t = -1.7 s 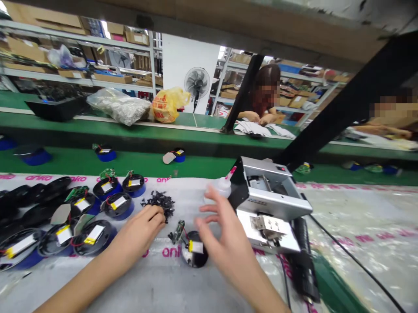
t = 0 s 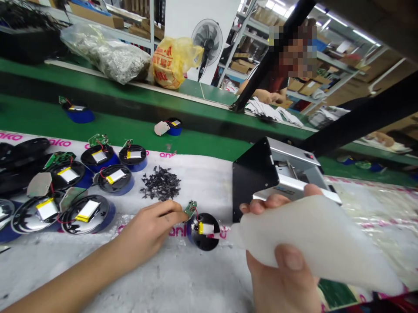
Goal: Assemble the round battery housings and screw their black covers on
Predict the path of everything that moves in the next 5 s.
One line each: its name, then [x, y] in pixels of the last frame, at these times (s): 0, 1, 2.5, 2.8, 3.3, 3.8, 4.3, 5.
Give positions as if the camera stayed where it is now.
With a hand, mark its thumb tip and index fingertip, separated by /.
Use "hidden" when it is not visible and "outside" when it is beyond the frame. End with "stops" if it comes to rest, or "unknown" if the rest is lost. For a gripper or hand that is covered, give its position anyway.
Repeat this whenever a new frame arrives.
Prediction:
round blue battery housing with wired circuit board: [204, 231] [204, 231] [204, 231] [204, 231] [201, 230] [197, 225] [194, 222] [189, 224]
white glue bottle with pink nozzle: [313, 242] [315, 260] [230, 173] stops
left hand: [167, 218]/[190, 220] [173, 216]/[188, 218] [169, 201]/[170, 196] [175, 210]/[172, 206] [189, 238]/[188, 233] [188, 239]/[189, 235] [176, 204]/[176, 197] [172, 199]/[172, 198]
right hand: [285, 238]/[314, 190] [272, 256]/[314, 206] [186, 213]/[187, 204] [197, 205]/[185, 201] [206, 204]/[198, 202] [211, 208]/[198, 207] [204, 210]/[196, 204] [196, 221]/[187, 213]

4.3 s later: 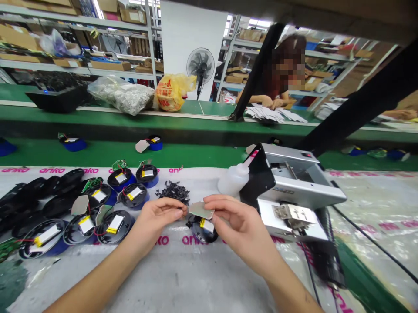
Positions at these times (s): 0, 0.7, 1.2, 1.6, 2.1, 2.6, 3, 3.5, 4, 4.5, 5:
round blue battery housing with wired circuit board: [205, 230] [199, 231] [196, 231] [192, 233] [193, 233] [192, 228] [198, 236] [202, 241] stops
left hand: [186, 212]/[186, 207] [182, 208]/[183, 208] [178, 199]/[176, 218] [175, 200]/[175, 218] [175, 201]/[173, 221] [194, 231]/[203, 217] [203, 254]/[205, 213] [200, 234]/[205, 241] [200, 227]/[204, 218] [204, 231]/[208, 226] [196, 256]/[203, 219]
right hand: [211, 216]/[203, 211] [205, 226]/[196, 219] [197, 230]/[189, 224] [194, 232]/[187, 229] [194, 234]/[186, 221] [211, 231]/[189, 207] [217, 252]/[200, 224] [215, 257]/[209, 228] [210, 264]/[204, 233] [218, 260]/[202, 228] [211, 250]/[194, 239]

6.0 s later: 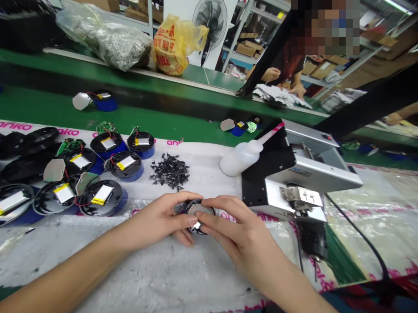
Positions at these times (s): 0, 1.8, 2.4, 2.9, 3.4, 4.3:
round black cover: hidden [345, 262] [248, 226] [236, 234] [222, 233] [201, 223]
left hand: [201, 216]/[204, 200] [223, 221]/[205, 203] [215, 221]/[209, 208] [214, 222]/[206, 211] [213, 221]/[207, 212] [192, 221]/[202, 209]
right hand: [208, 223]/[195, 219] [331, 244]/[353, 261] [232, 242]/[251, 203] [233, 253]/[245, 226] [223, 249]/[219, 214] [203, 240]/[194, 205]

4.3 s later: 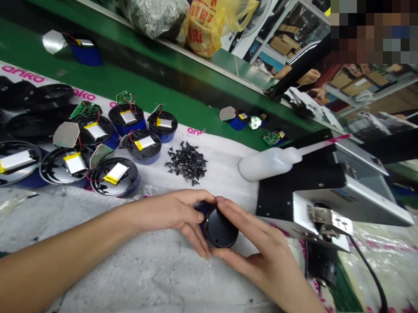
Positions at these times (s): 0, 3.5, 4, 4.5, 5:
round blue battery housing with wired circuit board: [214, 223] [216, 223] [223, 240] stops
round black cover: [221, 227] [220, 222] [230, 243] stops
left hand: [212, 223]/[222, 211] [221, 240]/[225, 203] [229, 276]/[239, 226] [234, 281]/[240, 227] [235, 278]/[244, 229]

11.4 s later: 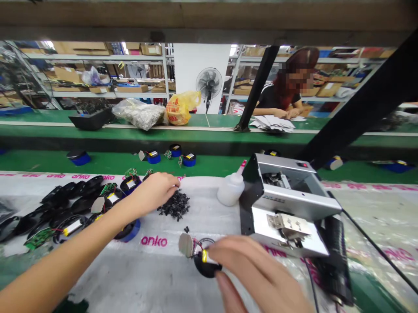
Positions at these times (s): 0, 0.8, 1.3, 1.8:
round blue battery housing with wired circuit board: [208, 259] [205, 253] [201, 250] [201, 249]
left hand: [177, 190]/[180, 194] [184, 222]/[186, 218] [184, 221]/[187, 223] [188, 225]/[186, 235]
right hand: [211, 261]/[194, 251] [202, 226]/[192, 224] [195, 232]/[189, 227] [194, 236]/[184, 230]

